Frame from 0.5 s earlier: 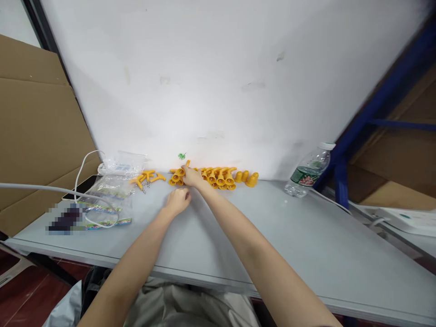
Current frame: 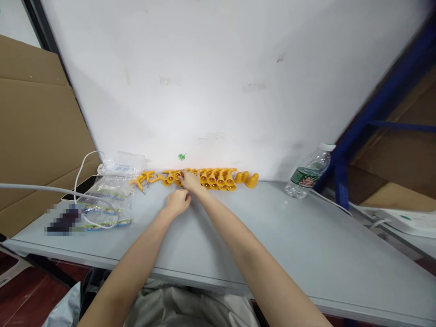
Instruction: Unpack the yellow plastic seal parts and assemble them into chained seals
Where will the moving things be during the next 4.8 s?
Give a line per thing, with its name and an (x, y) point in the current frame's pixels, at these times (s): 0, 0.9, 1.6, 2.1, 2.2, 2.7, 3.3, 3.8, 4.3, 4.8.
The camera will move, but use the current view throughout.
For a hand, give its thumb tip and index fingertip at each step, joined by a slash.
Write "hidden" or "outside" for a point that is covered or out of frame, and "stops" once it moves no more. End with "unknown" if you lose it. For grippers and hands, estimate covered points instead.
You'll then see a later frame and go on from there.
yellow cylindrical seal body: (253, 181) (253, 181) (253, 181) (253, 181) (253, 181) (260, 175) (242, 174) stops
left hand: (188, 195)/(189, 200) (172, 190)/(171, 178) (173, 191)/(173, 178) (176, 192)/(176, 180) (176, 193)/(177, 181) (173, 191)/(173, 178) (177, 191)/(178, 177) (176, 182)/(177, 174) (176, 182)/(177, 175) (155, 181)/(160, 177)
right hand: (179, 176)/(180, 175) (181, 178)/(177, 176) (244, 171)/(240, 163) (247, 188)/(243, 185) (246, 188)/(242, 184) (251, 178)/(251, 175) (234, 178)/(242, 175) stops

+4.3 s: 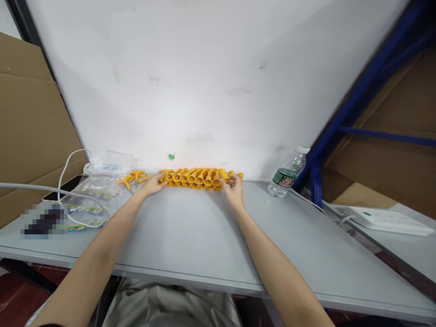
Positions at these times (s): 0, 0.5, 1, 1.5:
yellow cylindrical seal body: (224, 175) (223, 175) (217, 174) (194, 183)
yellow T-shaped seal pin: (144, 179) (151, 178) (147, 171) (164, 182)
left hand: (165, 181)/(166, 174) (144, 181)/(150, 176) (156, 168)/(149, 164) (164, 177)/(164, 174)
right hand: (220, 179)/(227, 176) (219, 179)/(226, 176) (214, 179)/(220, 175) (197, 188)/(198, 179)

